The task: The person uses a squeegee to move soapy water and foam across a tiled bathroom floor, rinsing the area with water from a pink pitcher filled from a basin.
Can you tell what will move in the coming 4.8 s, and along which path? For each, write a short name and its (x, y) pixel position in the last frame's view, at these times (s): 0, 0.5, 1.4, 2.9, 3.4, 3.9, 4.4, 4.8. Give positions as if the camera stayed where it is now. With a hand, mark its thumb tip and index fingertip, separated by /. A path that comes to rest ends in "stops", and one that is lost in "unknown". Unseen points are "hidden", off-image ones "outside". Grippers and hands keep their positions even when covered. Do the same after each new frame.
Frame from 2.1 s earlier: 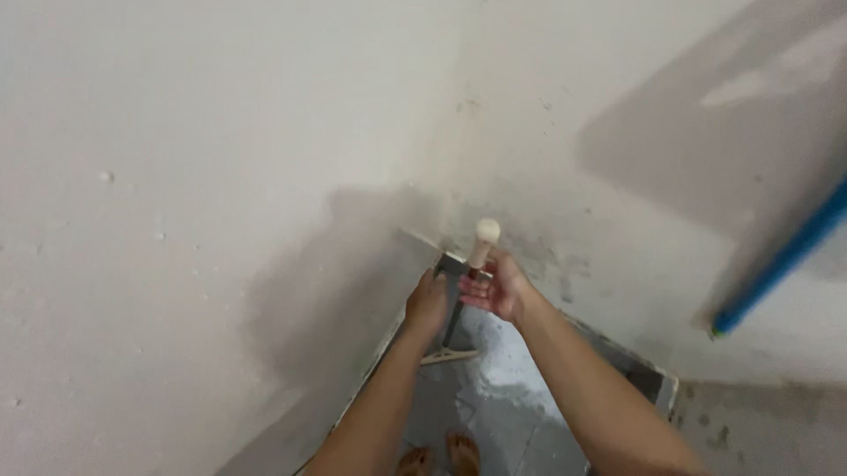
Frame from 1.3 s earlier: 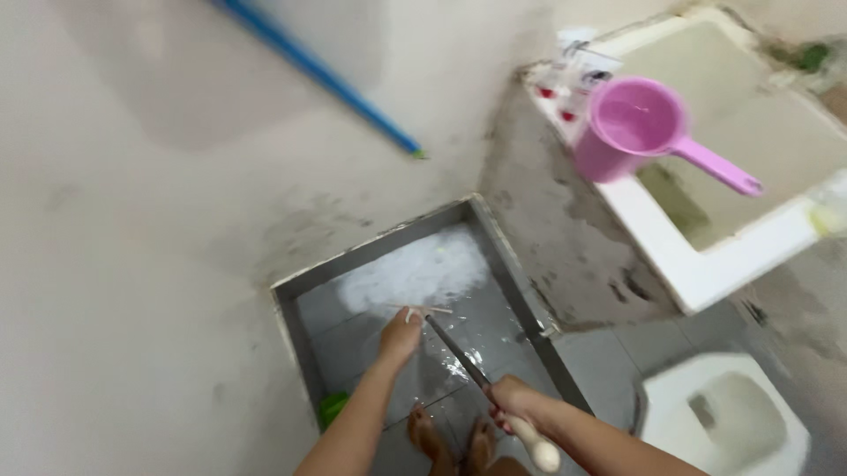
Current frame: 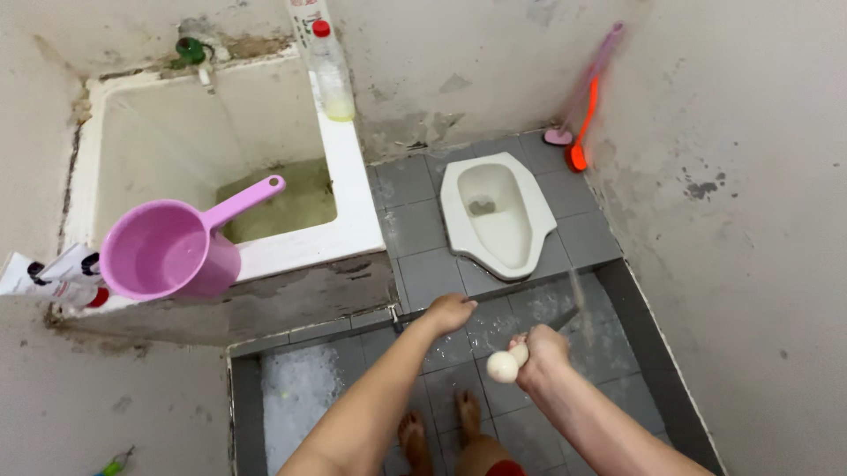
long-handled floor squeegee: (543, 337) (497, 274) (508, 240) (534, 252) (429, 218) (519, 265) (606, 342) (560, 277)
left hand: (474, 303)/(468, 305) (437, 309)/(434, 310) (449, 268)/(442, 268) (467, 261)/(459, 257) (414, 297)/(409, 294) (457, 295)/(452, 294) (497, 310)/(495, 304) (454, 304)/(446, 293)
right hand: (532, 333)/(528, 331) (505, 308)/(509, 298) (548, 261)/(531, 252) (587, 275)/(575, 262) (441, 241)/(434, 228) (546, 276)/(532, 267) (649, 361)/(634, 351) (596, 294)/(585, 279)

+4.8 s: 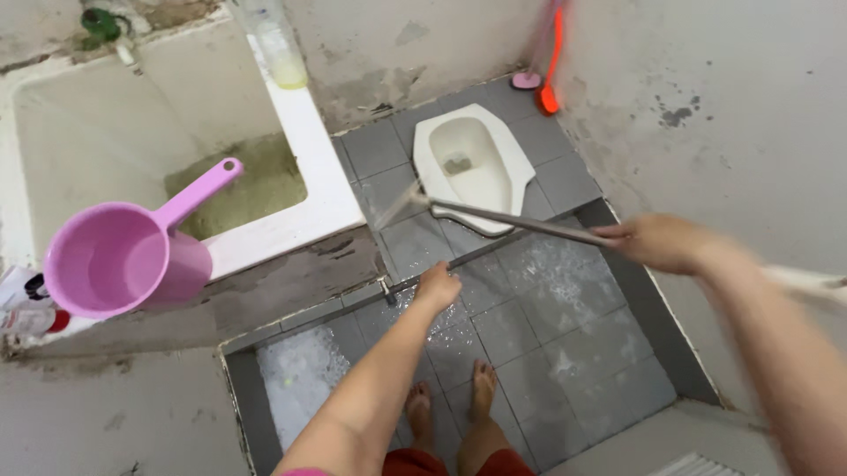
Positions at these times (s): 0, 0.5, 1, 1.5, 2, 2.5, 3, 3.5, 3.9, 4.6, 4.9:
long-handled floor squeegee: (569, 234) (421, 198) (527, 216) (672, 257) (779, 225) (602, 199) (551, 140) (615, 237) (617, 330) (562, 235) (546, 266)
left hand: (456, 277)/(445, 266) (410, 286)/(399, 279) (495, 264)/(481, 260) (534, 250)/(525, 240) (540, 254)/(526, 248) (555, 234)/(538, 223) (488, 209)/(475, 203) (502, 223)/(495, 215) (526, 250)/(523, 241) (482, 240)/(478, 233) (476, 238)/(470, 232)
right hand: (611, 248)/(596, 233) (438, 218)/(434, 210) (569, 226)/(549, 222) (714, 249)/(686, 247) outside/(826, 221) (607, 232)/(603, 224) (551, 163)/(554, 164) (637, 280)/(628, 254) (642, 374)/(634, 349) (545, 255)/(544, 260) (517, 289)/(518, 295)

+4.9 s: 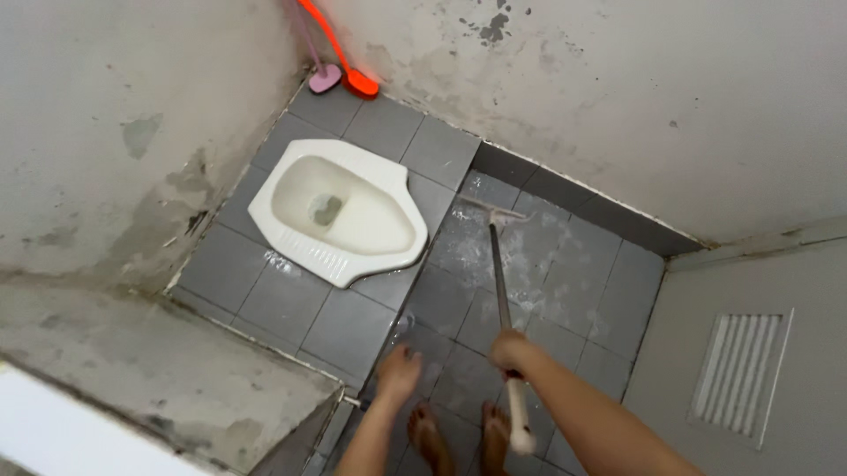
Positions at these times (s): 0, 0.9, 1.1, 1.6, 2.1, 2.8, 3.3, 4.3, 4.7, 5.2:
long-handled floor squeegee: (504, 311) (455, 353) (434, 429) (498, 366) (487, 410) (500, 299) (417, 475) (484, 351) outside (462, 455)
left hand: (416, 353)/(406, 343) (414, 401)/(408, 394) (386, 415)/(383, 409) (415, 413)/(410, 406) (402, 453)/(398, 447) (407, 436)/(403, 430) outside (397, 474)/(389, 461) outside (384, 464)/(379, 453)
right hand: (495, 359)/(500, 364) (431, 395)/(431, 405) (403, 474)/outside (484, 391)/(481, 392) (461, 447)/(463, 455) (490, 322)/(490, 326) outside (468, 377)/(472, 385) outside (453, 470)/(451, 468)

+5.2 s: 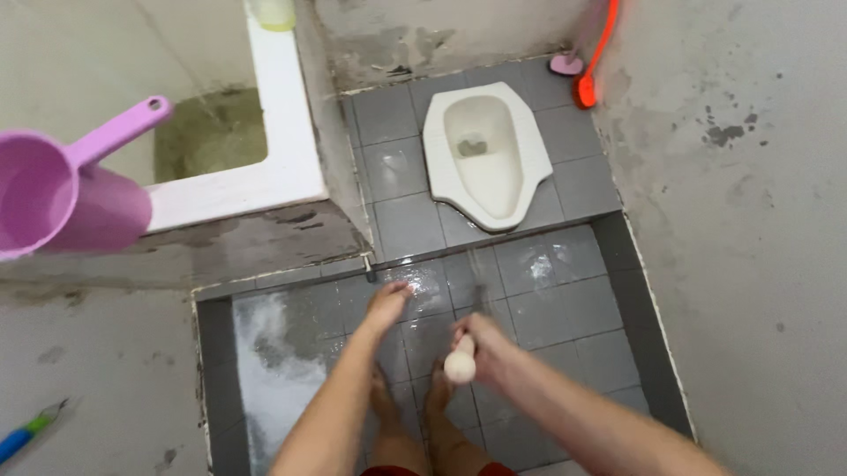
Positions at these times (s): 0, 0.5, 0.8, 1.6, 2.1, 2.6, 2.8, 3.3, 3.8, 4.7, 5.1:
long-handled floor squeegee: (472, 327) (529, 309) (405, 340) (584, 304) (531, 313) (485, 388) (563, 380) (544, 369) (414, 458) (468, 459) outside
left hand: (409, 290)/(407, 284) (417, 303)/(413, 298) (357, 295)/(356, 292) (513, 245)/(508, 243) (543, 235)/(535, 238) (562, 277)/(556, 277) (553, 272)/(548, 274) (556, 288)/(554, 287) (572, 437)/(565, 433) (574, 418)/(568, 412) (533, 475)/(532, 471)
right hand: (458, 329)/(458, 327) (491, 320)/(491, 322) (367, 357)/(365, 360) (581, 306)/(571, 309) (533, 332)/(537, 328) (476, 413)/(482, 407) (560, 395)/(567, 391) (531, 378)/(541, 377) (387, 460)/(404, 459) (432, 475)/(452, 474) outside

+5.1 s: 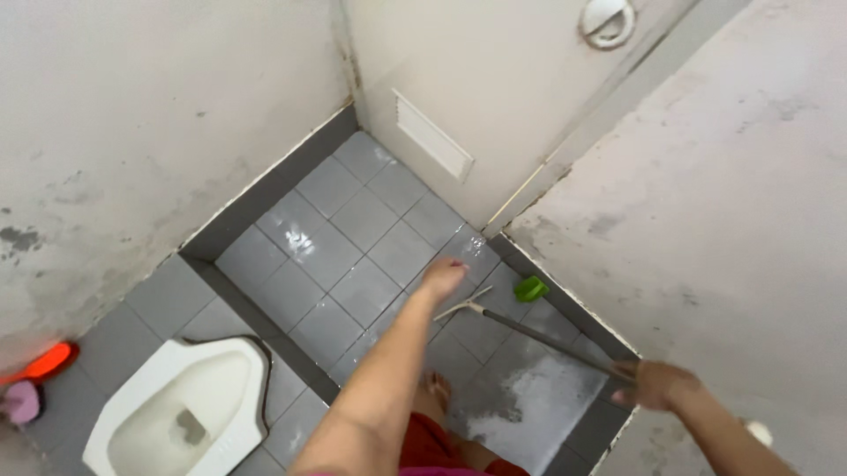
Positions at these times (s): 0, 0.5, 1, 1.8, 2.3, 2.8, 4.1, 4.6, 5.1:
long-handled floor squeegee: (589, 361) (710, 293) outside outside stops
left hand: (467, 267)/(464, 265) (523, 291)/(517, 287) (570, 244)/(563, 240) (512, 244)/(506, 237) outside outside unknown
right hand: (621, 388)/(614, 367) (650, 319)/(652, 311) (769, 245)/(768, 247) (610, 285)/(604, 266) (402, 464)/(383, 424) outside outside outside outside

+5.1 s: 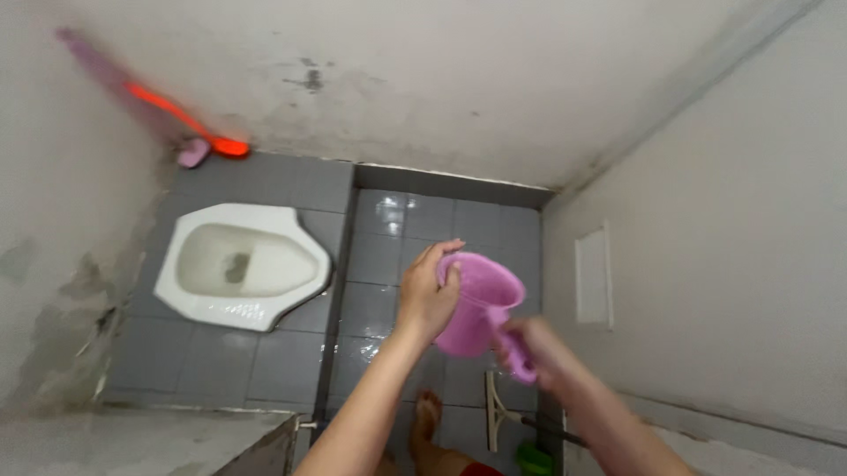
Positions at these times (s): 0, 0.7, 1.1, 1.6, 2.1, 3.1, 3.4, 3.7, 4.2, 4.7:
pink plastic water dipper: (476, 304) (620, 354) (637, 281) (654, 227) (489, 192) outside outside outside outside outside
left hand: (454, 266)/(460, 246) (529, 246)/(534, 234) (521, 244)/(526, 232) (513, 244)/(519, 234) (440, 228)/(424, 206) outside outside outside outside outside
right hand: (501, 325)/(489, 331) (667, 338)/(652, 335) (602, 296)/(604, 296) (618, 317)/(627, 296) (493, 303)/(489, 270) outside outside outside outside outside

